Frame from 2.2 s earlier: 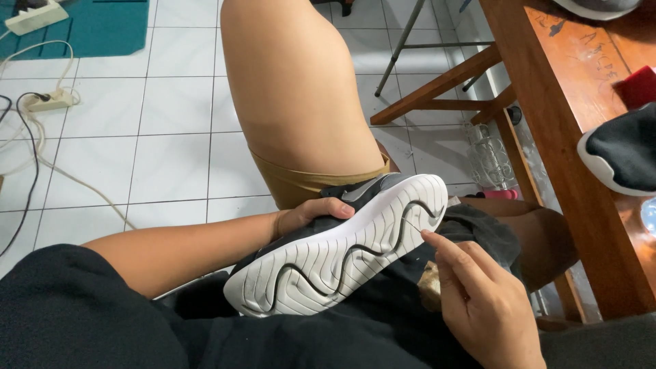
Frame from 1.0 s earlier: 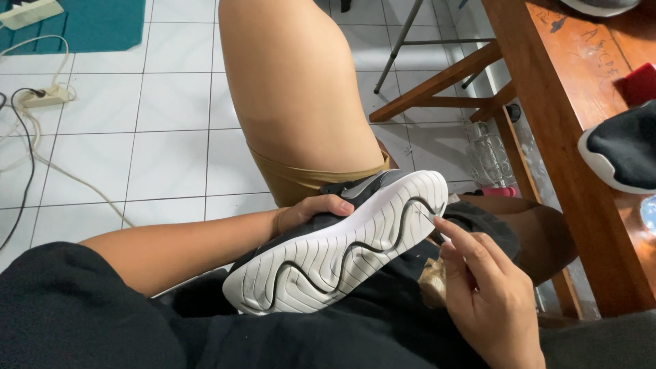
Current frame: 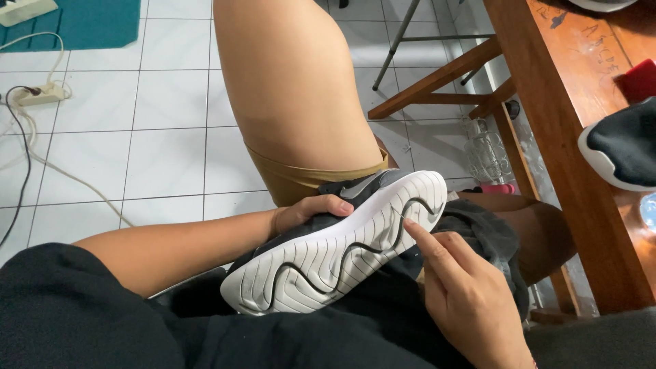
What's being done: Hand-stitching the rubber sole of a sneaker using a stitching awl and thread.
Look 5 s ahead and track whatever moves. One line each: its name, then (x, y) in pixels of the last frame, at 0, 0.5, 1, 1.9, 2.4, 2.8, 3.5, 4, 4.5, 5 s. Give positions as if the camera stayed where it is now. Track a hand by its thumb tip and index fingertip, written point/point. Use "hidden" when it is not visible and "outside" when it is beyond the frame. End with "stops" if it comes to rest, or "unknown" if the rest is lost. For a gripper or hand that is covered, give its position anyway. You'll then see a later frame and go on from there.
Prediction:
thin metal stitching awl: (401, 217) (403, 245) (403, 252) (433, 211) (430, 207) (432, 201) (425, 217) (431, 194) (428, 200) (433, 216)
right hand: (434, 258)/(411, 219) (434, 281)/(411, 246) (435, 288)/(413, 254) (449, 246)/(441, 215) (444, 241)/(439, 209) (454, 236)/(441, 204) (448, 254)/(432, 219) (458, 233)/(442, 198) (452, 236)/(437, 204) (453, 253)/(441, 221)

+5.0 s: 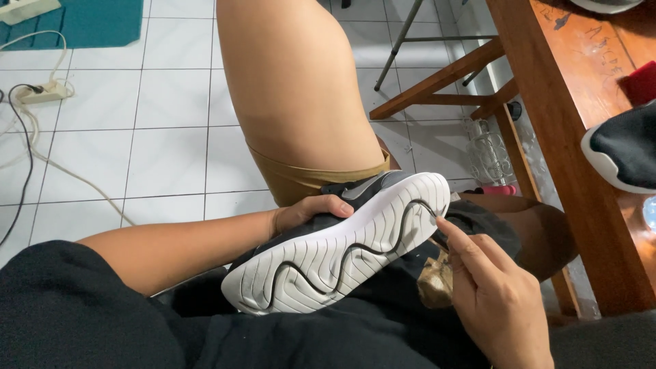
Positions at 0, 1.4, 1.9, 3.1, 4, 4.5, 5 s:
thin metal stitching awl: (434, 214) (435, 208) (450, 196) (440, 207) (449, 188) (447, 199) (449, 222)
right hand: (454, 251)/(442, 219) (454, 246)/(444, 213) (472, 232)/(459, 200) (458, 245)/(448, 210) (469, 222)/(457, 193) (466, 235)/(453, 204) (464, 256)/(456, 226)

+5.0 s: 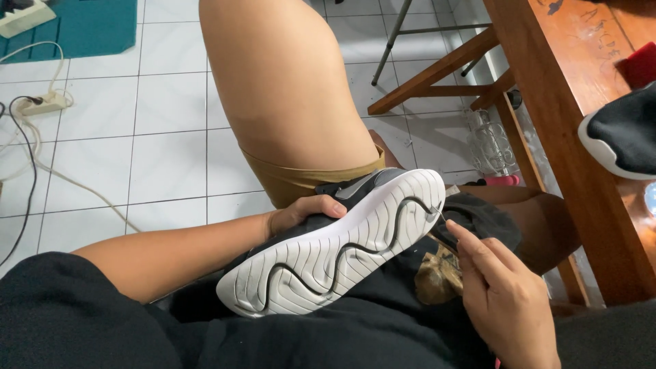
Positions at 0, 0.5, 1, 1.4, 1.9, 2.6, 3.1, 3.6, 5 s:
thin metal stitching awl: (444, 217) (447, 223) (453, 208) (440, 187) (446, 218) (452, 200) (439, 186) (437, 185) (439, 198)
right hand: (461, 252)/(451, 221) (469, 258)/(456, 227) (476, 242)/(464, 211) (462, 221)/(450, 191) (466, 253)/(453, 221) (474, 235)/(462, 205) (462, 219)/(448, 189) (460, 217)/(446, 187) (462, 230)/(448, 200)

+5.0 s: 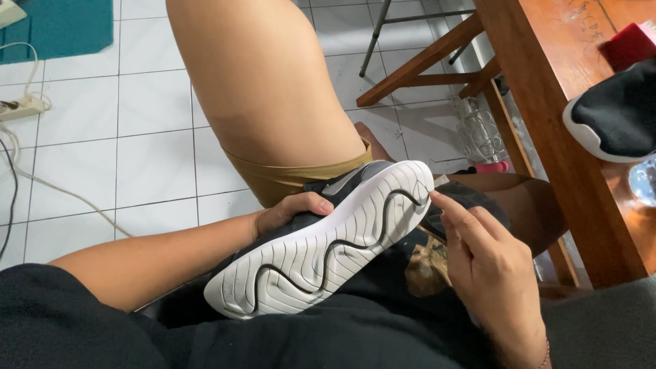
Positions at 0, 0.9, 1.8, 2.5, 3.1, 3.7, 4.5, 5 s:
thin metal stitching awl: (427, 191) (432, 176) (432, 205) (387, 209) (391, 252) (377, 214) (383, 233) (371, 238)
right hand: (451, 223)/(437, 193) (456, 208)/(441, 180) (455, 237)/(444, 209) (421, 244)/(401, 212) (432, 283)/(403, 255) (420, 249)/(392, 218) (423, 267)/(395, 235) (419, 274)/(382, 241)

